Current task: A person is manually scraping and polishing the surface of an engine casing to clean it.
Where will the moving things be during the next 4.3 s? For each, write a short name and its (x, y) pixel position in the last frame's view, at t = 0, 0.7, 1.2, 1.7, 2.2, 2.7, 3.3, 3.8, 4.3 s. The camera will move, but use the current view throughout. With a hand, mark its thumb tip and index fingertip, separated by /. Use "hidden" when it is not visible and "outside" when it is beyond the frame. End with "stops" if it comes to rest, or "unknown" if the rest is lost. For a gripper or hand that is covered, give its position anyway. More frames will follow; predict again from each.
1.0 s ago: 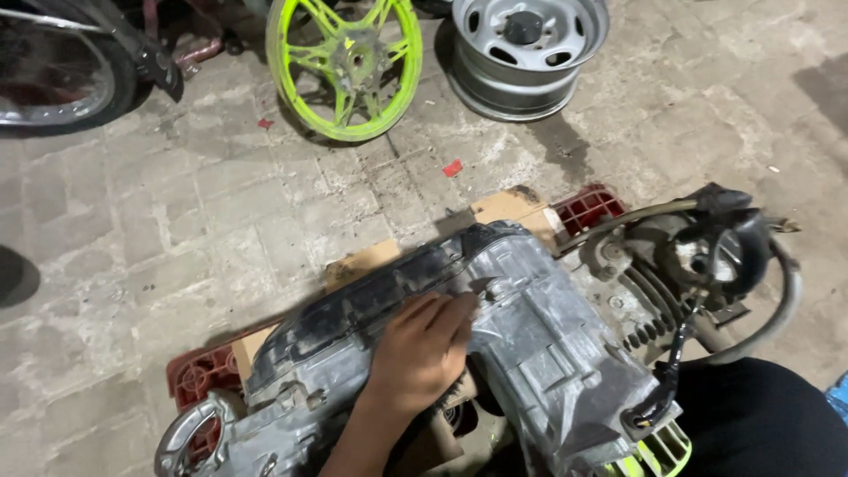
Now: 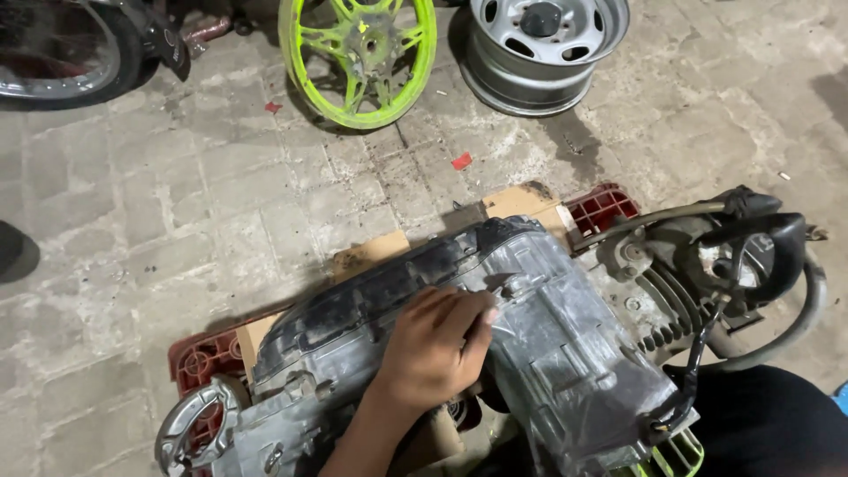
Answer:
small piece of dark gray sandpaper: hidden (558, 318) (552, 327) hidden hidden hidden hidden hidden (591, 380)
left hand: (487, 314)/(491, 305) (540, 390)/(534, 346) (474, 310)/(471, 289) (478, 319)/(486, 283) (476, 319)/(484, 287) (481, 318)/(484, 286) (483, 319)/(485, 288) (484, 319)/(487, 288) (526, 394)/(534, 380)

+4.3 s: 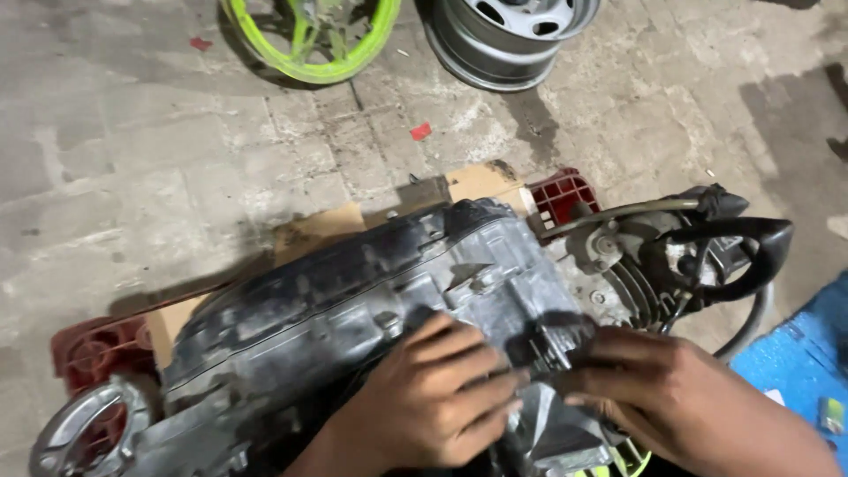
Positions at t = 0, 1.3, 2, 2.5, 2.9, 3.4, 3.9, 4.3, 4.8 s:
small piece of dark gray sandpaper: (563, 376) (549, 390) (554, 389) (623, 396) (611, 397) (602, 398) (582, 407) (573, 405) (548, 379)
left hand: (509, 394)/(518, 379) (491, 422)/(511, 395) (492, 417)/(508, 397) (500, 419)/(520, 395) (507, 420)/(520, 392) (501, 419)/(517, 392) (493, 424)/(514, 392) (494, 422)/(512, 393) (493, 422)/(516, 386)
right hand: (596, 405)/(569, 404) (602, 428)/(568, 422) (598, 431)/(564, 419) (639, 452)/(622, 435) (629, 462)/(613, 442) (632, 464)/(612, 445) (610, 461)/(599, 441) (595, 461)/(596, 447) (599, 411)/(561, 396)

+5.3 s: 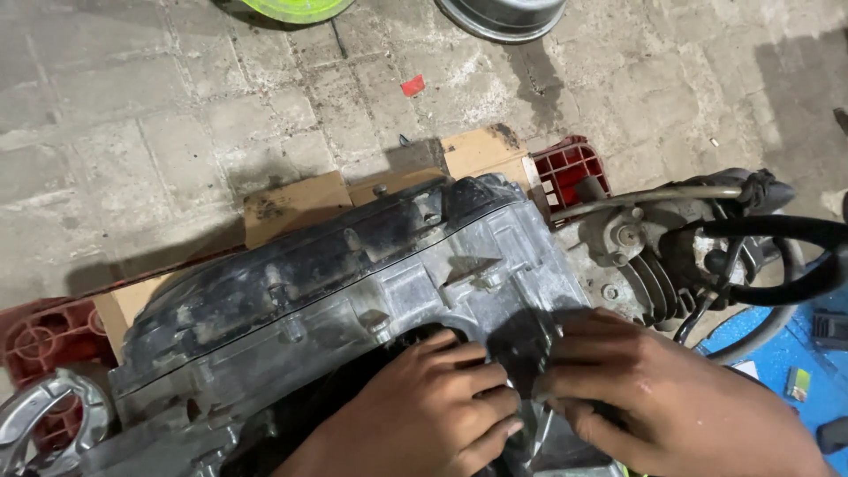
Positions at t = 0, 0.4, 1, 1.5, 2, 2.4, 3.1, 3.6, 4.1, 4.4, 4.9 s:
small piece of dark gray sandpaper: (538, 384) (526, 390) (521, 397) (520, 400) (523, 394) (521, 394) (516, 404) (516, 406) (514, 425) (529, 409) (564, 416)
left hand: (507, 429)/(507, 415) (504, 426)/(498, 418) (497, 418)/(487, 410) (495, 418)/(486, 409) (497, 412)/(489, 403) (493, 417)/(487, 407) (489, 415)/(484, 405) (486, 417)/(485, 403) (483, 417)/(480, 400) (486, 441)/(477, 430) (486, 432)/(481, 422)
right hand: (590, 423)/(548, 408) (578, 425)/(541, 423) (564, 426)/(535, 420) (568, 434)/(533, 434) (567, 424)/(536, 419) (567, 433)/(536, 427) (560, 449)/(542, 435) (551, 452)/(543, 441) (548, 472)/(528, 451) (532, 471)/(526, 452) outside/(566, 468)

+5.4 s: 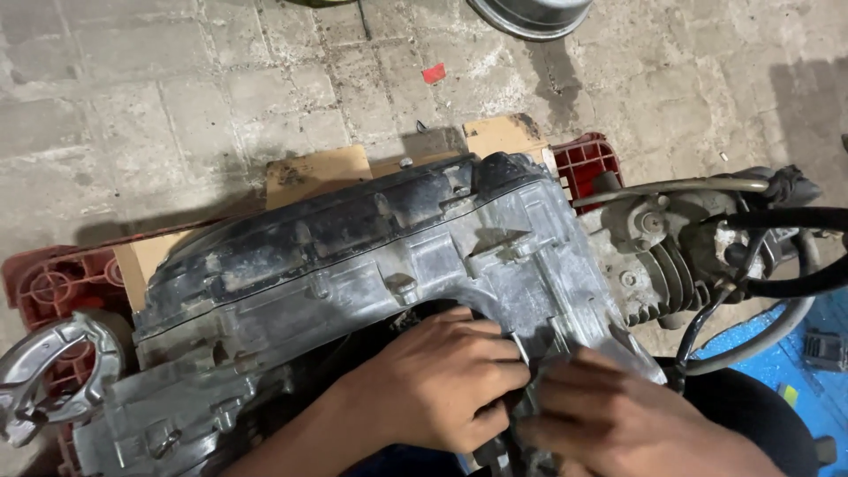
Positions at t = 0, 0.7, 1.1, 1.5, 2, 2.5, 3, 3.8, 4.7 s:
small piece of dark gray sandpaper: (530, 403) (521, 399) (519, 397) (521, 402) (524, 394) (522, 395) (524, 395) (546, 374) (538, 368)
left hand: (498, 409)/(499, 391) (496, 407)/(486, 391) (497, 404)/(486, 389) (500, 403)/(490, 387) (497, 395)/(492, 385) stops
right hand: (535, 454)/(535, 436) (546, 446)/(544, 432) (536, 439)/(521, 415) (561, 441)/(544, 425) (568, 436)/(539, 420) (570, 438)/(534, 421) (575, 436)/(544, 428) (608, 401)/(553, 397) (594, 398)/(566, 401)

